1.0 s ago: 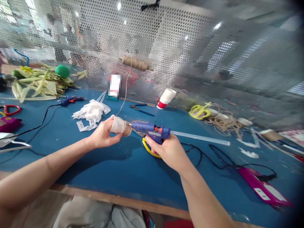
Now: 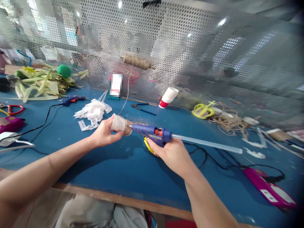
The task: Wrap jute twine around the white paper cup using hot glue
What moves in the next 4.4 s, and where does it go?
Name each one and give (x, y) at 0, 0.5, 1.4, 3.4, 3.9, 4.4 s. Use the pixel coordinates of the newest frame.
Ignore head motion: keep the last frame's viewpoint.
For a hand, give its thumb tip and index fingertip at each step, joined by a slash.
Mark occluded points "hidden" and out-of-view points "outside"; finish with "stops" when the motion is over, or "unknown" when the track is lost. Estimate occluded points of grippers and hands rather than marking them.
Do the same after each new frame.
white paper cup partly wrapped in twine: (121, 125) (122, 126) (125, 130) hidden (123, 135) (125, 131)
blue hot glue gun: (152, 132) (153, 133) (154, 132) (158, 123) stops
yellow-green crown ornament: (203, 111) (203, 111) (203, 111) (205, 111) (182, 107) hidden
left hand: (123, 132)/(124, 131) (122, 133)/(124, 133) (124, 137)/(126, 139) unknown
right hand: (149, 138)/(148, 143) (149, 139)/(150, 144) (152, 139)/(153, 144) (195, 105)/(195, 106) (173, 107)/(173, 107) unknown

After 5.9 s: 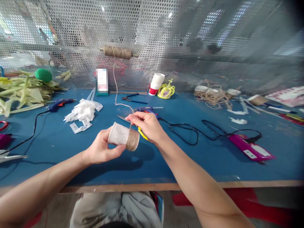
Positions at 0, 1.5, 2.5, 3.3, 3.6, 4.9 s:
white paper cup partly wrapped in twine: (124, 137) (114, 123) (116, 123) (112, 120) stops
blue hot glue gun: (148, 111) (148, 111) (154, 110) (141, 122) (141, 122) (142, 124)
jute twine strand: (117, 101) (112, 89) stops
left hand: (124, 145)/(123, 145) (116, 126)/(119, 121) (115, 132)/(120, 130) (113, 129)/(122, 124) (113, 128)/(120, 121) (111, 128)/(120, 125)
right hand: (128, 116)/(125, 120) (122, 131)/(120, 115) (145, 114)/(146, 117) (137, 129)/(142, 135) (137, 129)/(140, 134) (139, 128)/(140, 132)

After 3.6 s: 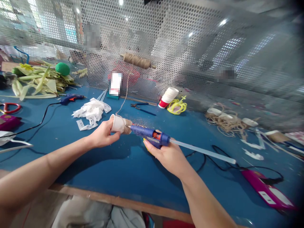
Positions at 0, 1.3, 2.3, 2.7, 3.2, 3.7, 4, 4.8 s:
white paper cup partly wrapped in twine: (121, 125) (121, 124) (121, 124) (123, 126) (120, 124) (134, 137) (126, 137) (129, 141)
blue hot glue gun: (150, 134) (152, 136) (150, 137) (154, 132) (159, 116) (159, 123) (158, 128) (158, 128)
jute twine strand: (127, 94) (127, 94) (127, 94) (127, 94) (127, 94) (127, 94) (127, 102) (127, 107)
left hand: (120, 133)/(128, 128) (118, 133)/(127, 132) (118, 132)/(126, 130) (119, 136)/(126, 136) (117, 132)/(124, 130) (126, 147)/(132, 147) (124, 144)/(124, 141) (127, 151)/(127, 148)
right hand: (145, 140)/(147, 146) (148, 140)/(147, 144) (146, 141)/(146, 146) (148, 139)/(151, 147) (155, 118)/(156, 124) (142, 115)/(136, 128) (138, 123)/(135, 124) (133, 125)/(131, 129)

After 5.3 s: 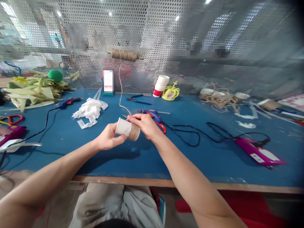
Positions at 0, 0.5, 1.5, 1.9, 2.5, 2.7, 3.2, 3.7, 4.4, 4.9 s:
white paper cup partly wrapped in twine: (127, 129) (121, 120) (120, 121) (121, 122) (122, 120) (124, 123) (120, 114) stops
blue hot glue gun: (151, 114) (151, 114) (151, 114) (151, 114) (153, 100) (147, 107) (148, 114) (144, 117) (144, 120) (149, 118)
jute twine strand: (120, 100) (116, 86) stops
left hand: (127, 138)/(127, 134) (123, 123)/(124, 118) (123, 127)/(124, 124) (123, 119)/(124, 126) (120, 116)/(126, 121) (122, 121)/(127, 127) (120, 120)/(123, 122) (119, 118)/(125, 116) stops
right hand: (126, 116)/(127, 121) (127, 118)/(126, 114) (126, 119)/(125, 115) (155, 107)/(155, 108) (147, 110)/(149, 110) (139, 115)/(140, 117) (143, 120)/(146, 126) (143, 123)/(142, 127) (143, 125)/(143, 127) (146, 124)/(145, 127)

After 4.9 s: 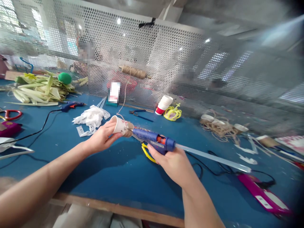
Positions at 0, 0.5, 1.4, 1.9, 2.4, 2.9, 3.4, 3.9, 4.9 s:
white paper cup partly wrapped in twine: (123, 127) (123, 128) (121, 130) (124, 132) (125, 131) (127, 134) (126, 137) (130, 143) (124, 134)
blue hot glue gun: (153, 139) (154, 138) (150, 142) (154, 139) (164, 120) (159, 136) stops
jute twine strand: (124, 100) (124, 100) (124, 100) (124, 100) (124, 100) (124, 100) (136, 104) (133, 108) (127, 105)
left hand: (121, 134)/(127, 132) (121, 136)/(126, 135) (121, 131)/(122, 136) (122, 137)/(124, 139) (122, 136)/(125, 137) (124, 141)/(127, 142) (125, 137)/(125, 141) (128, 145)/(127, 149) (124, 130)/(126, 132)
right hand: (149, 145)/(147, 147) (149, 145)/(147, 146) (147, 147)/(147, 153) (150, 144)/(150, 149) (157, 123)/(158, 129) (144, 122)/(141, 128) (140, 124)/(140, 126) (137, 126)/(137, 128) (137, 125)/(133, 125)

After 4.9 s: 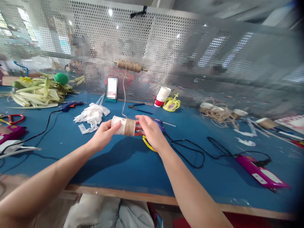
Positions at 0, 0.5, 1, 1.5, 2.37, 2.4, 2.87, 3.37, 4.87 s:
white paper cup partly wrapped in twine: (124, 127) (124, 127) (120, 126) (124, 128) (126, 135) (126, 135) (124, 135) (124, 133) (119, 125)
blue hot glue gun: (160, 125) (160, 125) (160, 125) (160, 125) (160, 125) (160, 125) (159, 120) (158, 117) (144, 128)
jute twine strand: (125, 99) (125, 99) (125, 99) (124, 99) (119, 102) (119, 102) (119, 97) stops
left hand: (123, 122)/(126, 125) (125, 123)/(126, 126) (119, 115)/(123, 123) (125, 127)/(124, 131) (129, 136)/(126, 139) (129, 135)/(125, 139) (126, 131)/(122, 138) (125, 130)/(122, 137) (120, 124)/(123, 128)
right hand: (136, 118)/(133, 118) (127, 131)/(129, 121) (126, 134)/(129, 122) (130, 125)/(131, 123) (129, 127)/(126, 128) (129, 127)/(125, 128) (141, 117)/(140, 118) (154, 120)/(158, 122) (143, 135)/(147, 143)

